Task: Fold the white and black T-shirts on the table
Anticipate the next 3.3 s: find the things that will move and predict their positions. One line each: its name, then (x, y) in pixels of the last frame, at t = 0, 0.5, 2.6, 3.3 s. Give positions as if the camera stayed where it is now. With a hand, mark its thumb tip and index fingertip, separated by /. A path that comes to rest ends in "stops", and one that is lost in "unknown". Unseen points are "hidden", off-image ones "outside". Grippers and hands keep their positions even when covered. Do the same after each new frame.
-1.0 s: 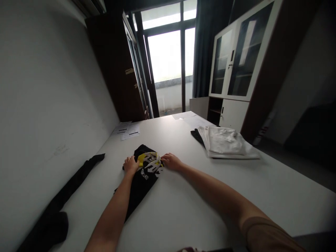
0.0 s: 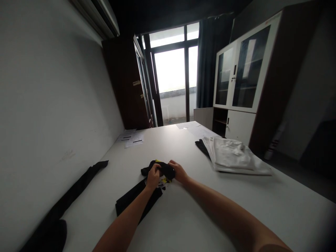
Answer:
left hand: (159, 169)/(161, 168) (164, 174)/(163, 169) (138, 156)/(139, 157) (148, 156)/(151, 158)
right hand: (171, 171)/(169, 171) (170, 165)/(166, 163) (170, 155)/(171, 163) (171, 167)/(165, 159)

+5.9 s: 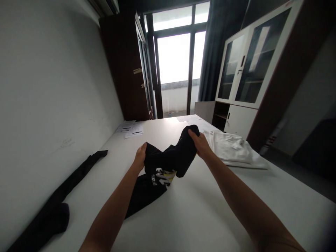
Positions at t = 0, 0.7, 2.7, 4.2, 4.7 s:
black printed T-shirt: (162, 167) (157, 166) (150, 165) (160, 182) (161, 181)
left hand: (147, 142)/(148, 148) (150, 157)/(149, 153) unknown
right hand: (188, 130)/(186, 133) (183, 153)/(180, 150) (188, 137)/(187, 135) (177, 160)/(183, 161) (174, 162)/(175, 157)

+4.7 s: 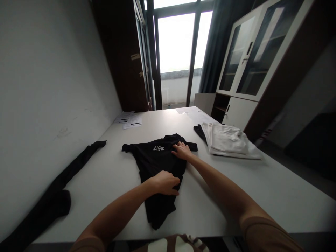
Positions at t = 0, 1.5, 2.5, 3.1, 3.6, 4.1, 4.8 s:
black printed T-shirt: (159, 170) (174, 186) (177, 196) (174, 191) (171, 189) (172, 191) (167, 184)
left hand: (179, 196)/(174, 189) (178, 182)/(175, 177) (156, 151)/(154, 148) (144, 150)/(143, 149) (149, 142)/(149, 146) (158, 153)/(157, 153) (141, 137)/(139, 137)
right hand: (172, 152)/(173, 147) (186, 143)/(188, 142) (176, 148)/(176, 146) (175, 138)/(176, 137) (175, 136)/(175, 136) (175, 133)/(175, 134) (175, 130)/(178, 136)

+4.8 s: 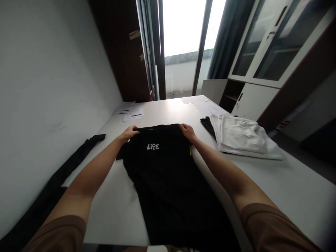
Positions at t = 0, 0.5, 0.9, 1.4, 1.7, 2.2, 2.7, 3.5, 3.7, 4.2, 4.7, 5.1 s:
black printed T-shirt: (169, 183) (171, 184) (173, 184) (163, 174) (161, 175) (161, 173) (162, 172) (160, 170) (160, 170) (160, 169) (164, 177) (165, 174)
left hand: (140, 132)/(138, 131) (131, 143)/(130, 141) (129, 140)/(130, 137) (127, 131)/(124, 127) (143, 140)/(143, 137) (144, 183)/(140, 183) (138, 220)/(133, 207) (101, 215)/(102, 216) (122, 217)/(127, 204) (202, 220)/(201, 216) (181, 177)/(181, 177) (127, 137)/(122, 137)
right hand: (179, 124)/(182, 131) (182, 124)/(183, 129) (188, 124)/(188, 127) (182, 122)/(183, 123) (177, 131)/(178, 131) (175, 143)/(177, 138) (180, 139)/(182, 134) (184, 136)/(184, 131) (188, 134)/(189, 131) (195, 134)/(196, 134) (197, 133)/(196, 131) (190, 134)/(192, 130)

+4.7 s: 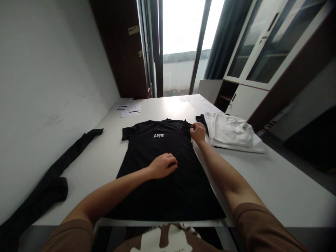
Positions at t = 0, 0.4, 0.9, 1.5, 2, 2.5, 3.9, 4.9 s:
black printed T-shirt: (160, 168) (161, 167) (161, 168) (156, 168) (157, 168) (157, 166) (159, 172) (151, 170)
left hand: (176, 166)/(177, 167) (125, 132)/(121, 131) (124, 132)/(123, 132) (135, 131)/(135, 130) (141, 131)/(139, 127) (195, 194)/(202, 177) (132, 133)/(127, 130) (116, 132)/(116, 130)
right hand: (193, 129)/(192, 127) (185, 130)/(188, 126) (191, 131)/(193, 131) (185, 127)/(190, 124) (186, 127)/(190, 124) (190, 126)/(188, 126) (174, 133)/(177, 129) (169, 131)/(172, 126)

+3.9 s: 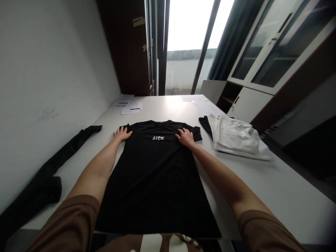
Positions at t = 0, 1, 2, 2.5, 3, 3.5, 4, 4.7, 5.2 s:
black printed T-shirt: (159, 174) (151, 171) (151, 172) (152, 172) (156, 170) (158, 159) (159, 157) stops
left hand: (132, 131)/(127, 128) (115, 130)/(115, 127) (193, 212)/(194, 212) (182, 169)/(185, 164) (158, 129)/(155, 128) (159, 128)/(155, 123) (155, 122)/(153, 119) (154, 120)/(151, 117) (148, 122)/(144, 119)
right hand: (176, 134)/(179, 130) (171, 131)/(174, 126) (190, 131)/(190, 131) (192, 129)/(192, 131) (190, 128)/(190, 130) (190, 123)/(191, 125) (186, 126)/(185, 121) (187, 128)/(184, 128) (190, 126)/(187, 126)

